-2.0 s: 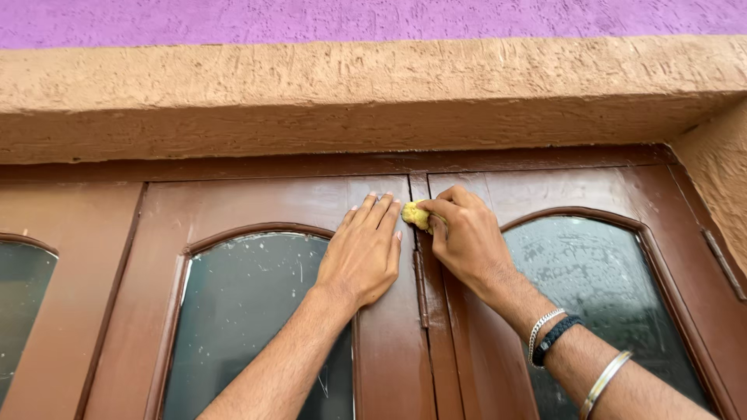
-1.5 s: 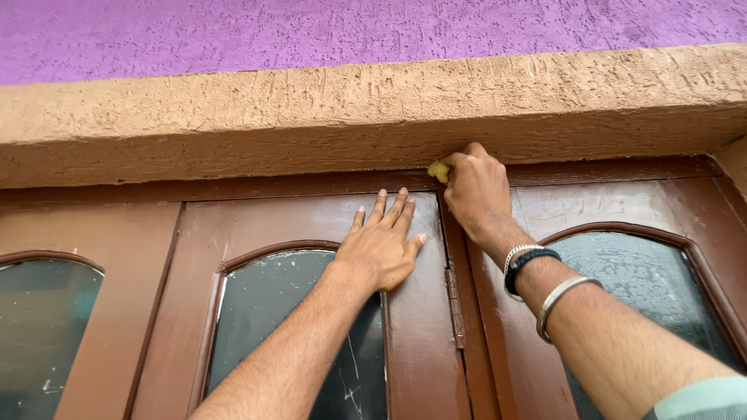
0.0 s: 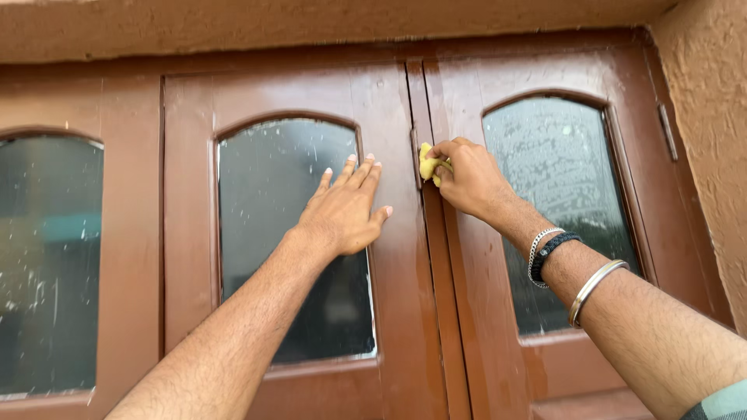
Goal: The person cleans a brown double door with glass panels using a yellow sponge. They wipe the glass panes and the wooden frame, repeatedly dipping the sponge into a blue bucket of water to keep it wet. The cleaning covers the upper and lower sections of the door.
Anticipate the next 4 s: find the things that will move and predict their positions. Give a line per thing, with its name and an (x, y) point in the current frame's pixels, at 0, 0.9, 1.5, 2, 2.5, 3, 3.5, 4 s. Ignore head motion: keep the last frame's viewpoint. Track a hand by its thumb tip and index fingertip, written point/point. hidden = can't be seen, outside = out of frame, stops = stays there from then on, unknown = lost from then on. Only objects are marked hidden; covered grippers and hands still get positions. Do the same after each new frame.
yellow sponge: (430, 163) (416, 241) (421, 267) (419, 274) (419, 298) (428, 322) (429, 357) (423, 379)
left hand: (386, 208)/(374, 165) (389, 256)/(411, 227) (415, 284)/(420, 265) (418, 287)/(415, 272) (421, 306)/(416, 290) (431, 330)/(425, 316) (432, 371)/(424, 355) (429, 396)/(422, 378)
right hand: (442, 169)/(434, 158) (425, 280)/(426, 247) (456, 259)/(457, 227) (458, 261)/(457, 229) stops

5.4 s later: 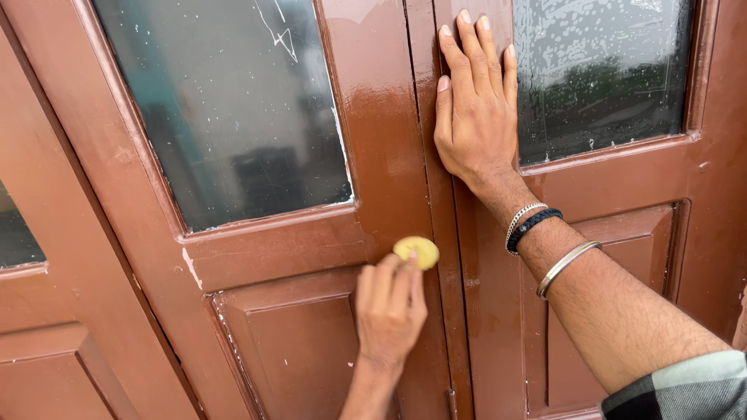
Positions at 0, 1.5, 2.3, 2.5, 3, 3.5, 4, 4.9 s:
yellow sponge: (416, 252) (333, 222) (353, 246) (308, 231) (295, 238) (259, 240) (194, 255) (222, 265)
left hand: (411, 265)/(406, 253) (335, 245)/(328, 229) (347, 263)/(342, 250) (317, 253)/(309, 241) (308, 258)/(302, 249) (266, 258)/(258, 248) (208, 266)/(194, 259) (222, 284)/(214, 277)
right hand: (449, 80)/(446, 30) (437, 112)/(441, 58) (399, 225)/(392, 183) (400, 223)/(393, 181) (402, 224)/(393, 183) stops

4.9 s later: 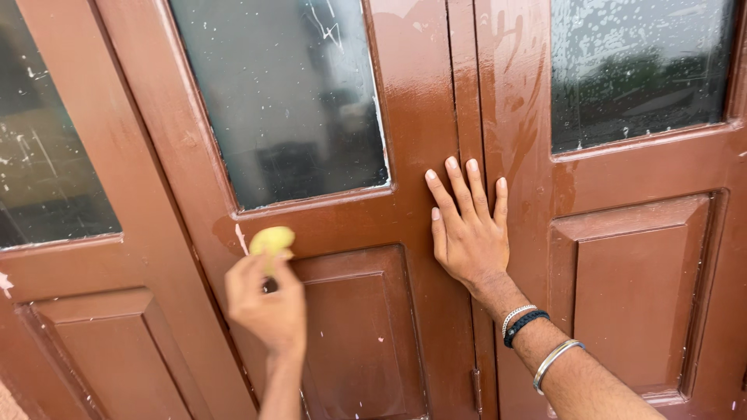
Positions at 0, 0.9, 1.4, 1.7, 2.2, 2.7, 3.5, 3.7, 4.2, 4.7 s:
yellow sponge: (272, 243) (350, 233) (413, 241) (427, 233) (445, 197) (433, 237) (423, 290) (422, 268) (410, 290) (411, 311)
left hand: (272, 260)/(265, 252) (355, 249)/(346, 241) (417, 256)/(407, 239) (425, 259)/(410, 220) (322, 229)/(317, 202) (312, 250)/(316, 210) (324, 265)/(306, 215) (326, 265)/(305, 216) (331, 270)/(307, 217) (336, 268)/(310, 216)
right hand: (438, 211)/(431, 174) (438, 214)/(431, 175) (440, 236)/(442, 198) (429, 256)/(439, 228) (443, 213)/(450, 184) (432, 254)/(437, 234) (427, 305)/(426, 288) (419, 291)/(419, 273) (414, 316)/(408, 299) (416, 335)/(410, 318)

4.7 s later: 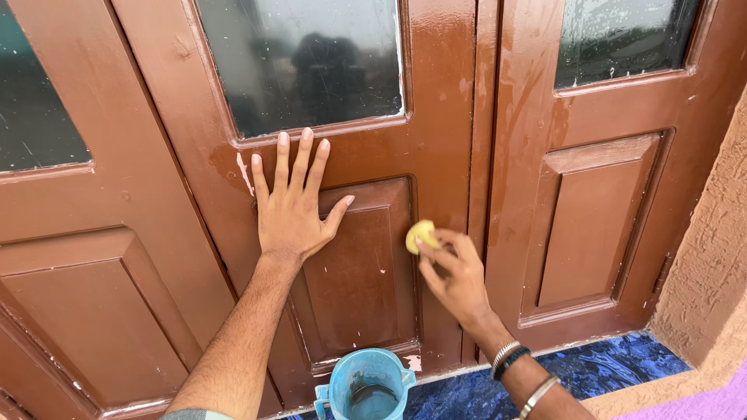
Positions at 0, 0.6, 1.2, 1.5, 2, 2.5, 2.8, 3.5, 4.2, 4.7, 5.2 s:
yellow sponge: (421, 237) (424, 256) (450, 248) (442, 267) (446, 263) (458, 261) (426, 286) (443, 279) (450, 299) (416, 361) (417, 364)
left hand: (350, 197)/(325, 141) (351, 198)/(325, 140) (351, 199)/(324, 142) (353, 201)/(322, 143) (387, 268)/(392, 228) (386, 267)/(391, 230) (387, 267)/(392, 229) (386, 267)/(392, 230) (386, 268)/(392, 230) (386, 268)/(392, 230) (345, 313)/(331, 289)
right hand: (426, 258)/(422, 243) (425, 269)/(423, 256) (446, 266)/(448, 253) (440, 279)/(442, 267) (444, 276)/(445, 263) (454, 272)/(458, 262) (430, 298)/(429, 286) (438, 296)/(442, 285) (446, 311)/(449, 300) (421, 370)/(421, 362) (427, 351)/(422, 354)

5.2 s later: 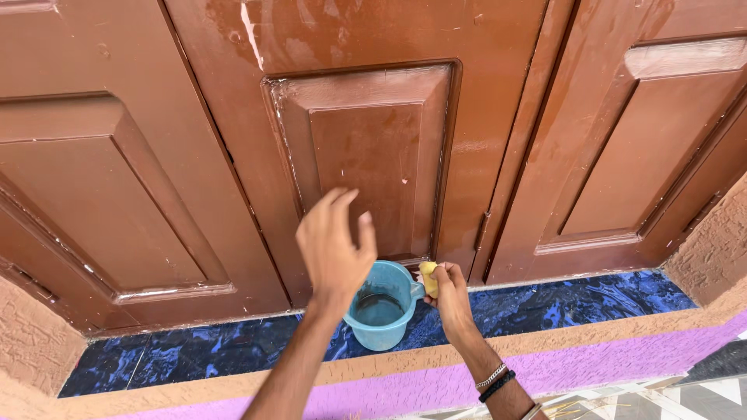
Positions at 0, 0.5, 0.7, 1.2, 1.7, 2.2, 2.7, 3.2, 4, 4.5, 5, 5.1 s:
yellow sponge: (428, 278) (431, 280) (475, 279) (586, 265) (571, 268) (548, 280) (593, 252) hidden hidden (494, 195) (477, 205) (462, 210)
small blue plastic bucket with handle: (381, 304) (390, 305) (431, 307) (541, 294) (565, 289) stops
left hand: (365, 217)/(351, 191) (370, 312)/(350, 307) (413, 317)/(387, 307) (536, 311)/(491, 297) (561, 310)/(515, 284) (524, 291)/(485, 263) (568, 268)/(539, 245) (582, 263)/(553, 234) (521, 245)/(498, 209) (381, 219)/(386, 150) (375, 247)/(371, 175) (383, 249)/(369, 174)
right hand: (440, 266)/(434, 269) (423, 284)/(435, 271) (465, 284)/(478, 271) (578, 267)/(590, 254) (575, 278)/(579, 263) (559, 296)/(551, 290) (594, 244)/(574, 248) (577, 221)/(590, 249) (550, 252)/(561, 256) (488, 206)/(508, 181) (474, 214)/(485, 203) (459, 222)/(466, 212)

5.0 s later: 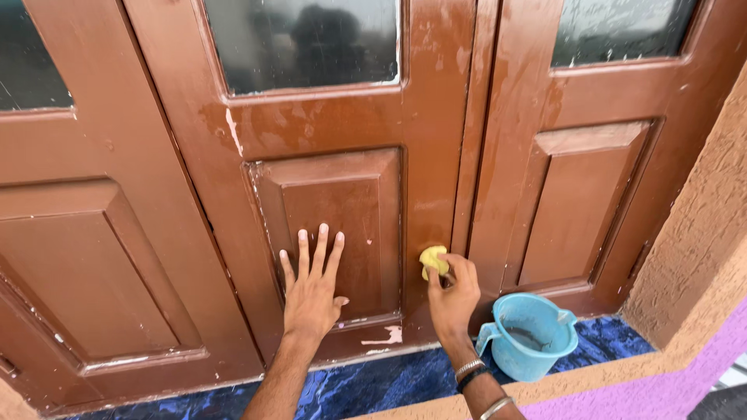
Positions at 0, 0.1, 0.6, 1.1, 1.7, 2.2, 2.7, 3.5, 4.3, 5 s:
yellow sponge: (434, 260) (421, 266) (418, 299) (434, 312) (413, 320) (423, 334) (433, 333) (435, 337) (373, 339) (399, 325)
right hand: (433, 269)/(441, 258) (419, 277)/(425, 267) (419, 312)/(421, 300) (434, 318)/(440, 311) (413, 334)/(416, 326) (420, 338)/(430, 333) (434, 327)/(439, 335) (439, 331)/(437, 337) (378, 339)/(382, 341) (401, 326)/(404, 329)

